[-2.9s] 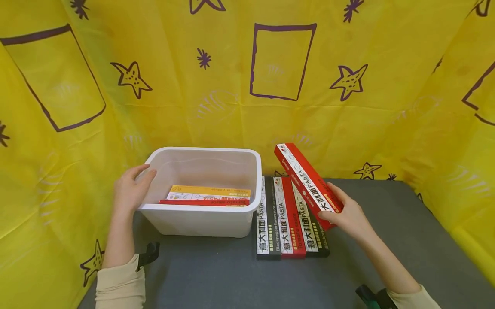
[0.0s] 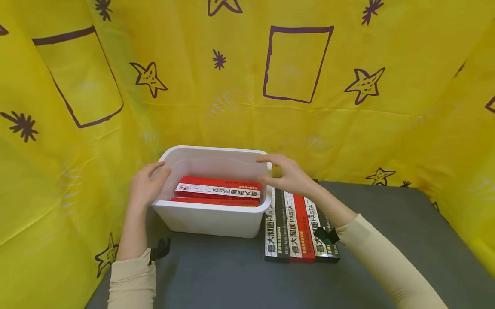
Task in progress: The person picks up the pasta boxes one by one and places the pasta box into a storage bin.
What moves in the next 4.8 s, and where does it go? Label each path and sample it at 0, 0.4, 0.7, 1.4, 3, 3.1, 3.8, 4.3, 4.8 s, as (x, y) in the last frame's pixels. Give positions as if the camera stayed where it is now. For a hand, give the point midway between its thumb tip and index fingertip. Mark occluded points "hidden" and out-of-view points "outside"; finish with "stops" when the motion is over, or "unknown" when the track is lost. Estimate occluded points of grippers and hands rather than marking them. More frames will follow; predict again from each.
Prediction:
right hand: (255, 171) (279, 179) (291, 192) (316, 214) (317, 229) (316, 229) (320, 231) stops

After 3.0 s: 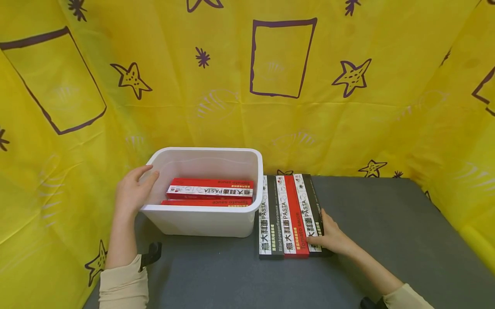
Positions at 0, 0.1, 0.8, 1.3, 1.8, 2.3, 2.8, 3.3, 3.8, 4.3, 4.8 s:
black pasta box: (311, 213) (311, 213) (312, 213) (312, 213) (312, 213) (314, 213) (316, 208) (313, 200) (298, 186) (278, 176) (247, 181)
right hand: (310, 225) (310, 225) (314, 227) (314, 229) (315, 229) (322, 228) (324, 222) (323, 214) (310, 200) (294, 189) (267, 184)

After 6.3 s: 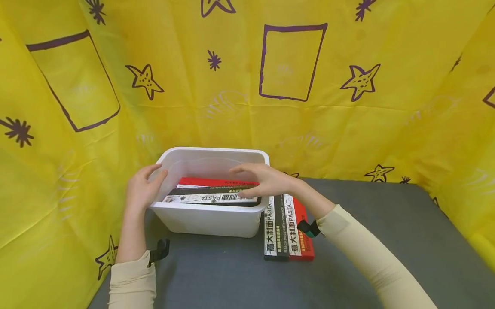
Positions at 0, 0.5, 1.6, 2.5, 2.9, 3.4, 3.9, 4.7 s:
right hand: (230, 184) (255, 178) (294, 213) (295, 222) (291, 225) (292, 226) (293, 226) (298, 226)

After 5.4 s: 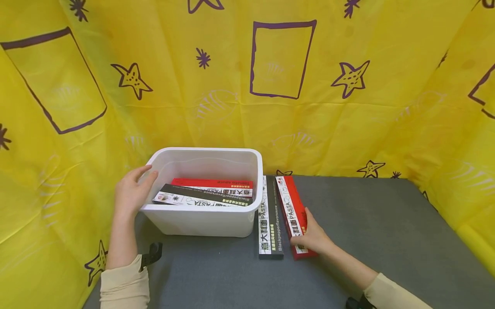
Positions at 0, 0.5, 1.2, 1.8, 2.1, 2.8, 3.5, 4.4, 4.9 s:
red pasta box: (295, 215) (299, 207) (296, 186) (279, 177) (268, 177) (244, 178) (222, 177) (210, 181) (210, 181)
right hand: (296, 225) (302, 217) (302, 197) (288, 187) (278, 184) (252, 178) (230, 176) (264, 172) (275, 191)

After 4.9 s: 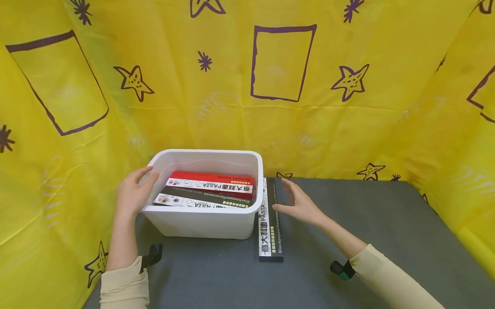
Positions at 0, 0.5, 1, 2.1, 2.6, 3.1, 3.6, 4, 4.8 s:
black pasta box: (269, 218) (269, 218) (269, 218) (269, 217) (269, 217) (272, 217) (275, 216) (281, 214) (290, 190)
right hand: (275, 192) (278, 209) (274, 220) (267, 231) (267, 232) (271, 232) (277, 230) (284, 228) (296, 203)

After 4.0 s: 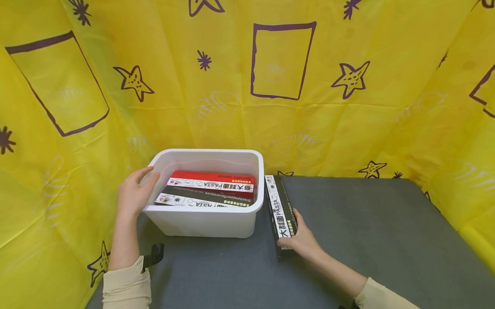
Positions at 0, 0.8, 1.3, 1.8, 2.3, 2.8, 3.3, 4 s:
black pasta box: (282, 213) (291, 189) (285, 175) (265, 176) (240, 186) (227, 193) (209, 193) (201, 199)
right hand: (285, 227) (296, 202) (293, 190) (279, 188) (259, 193) (241, 186) (227, 186) (247, 175)

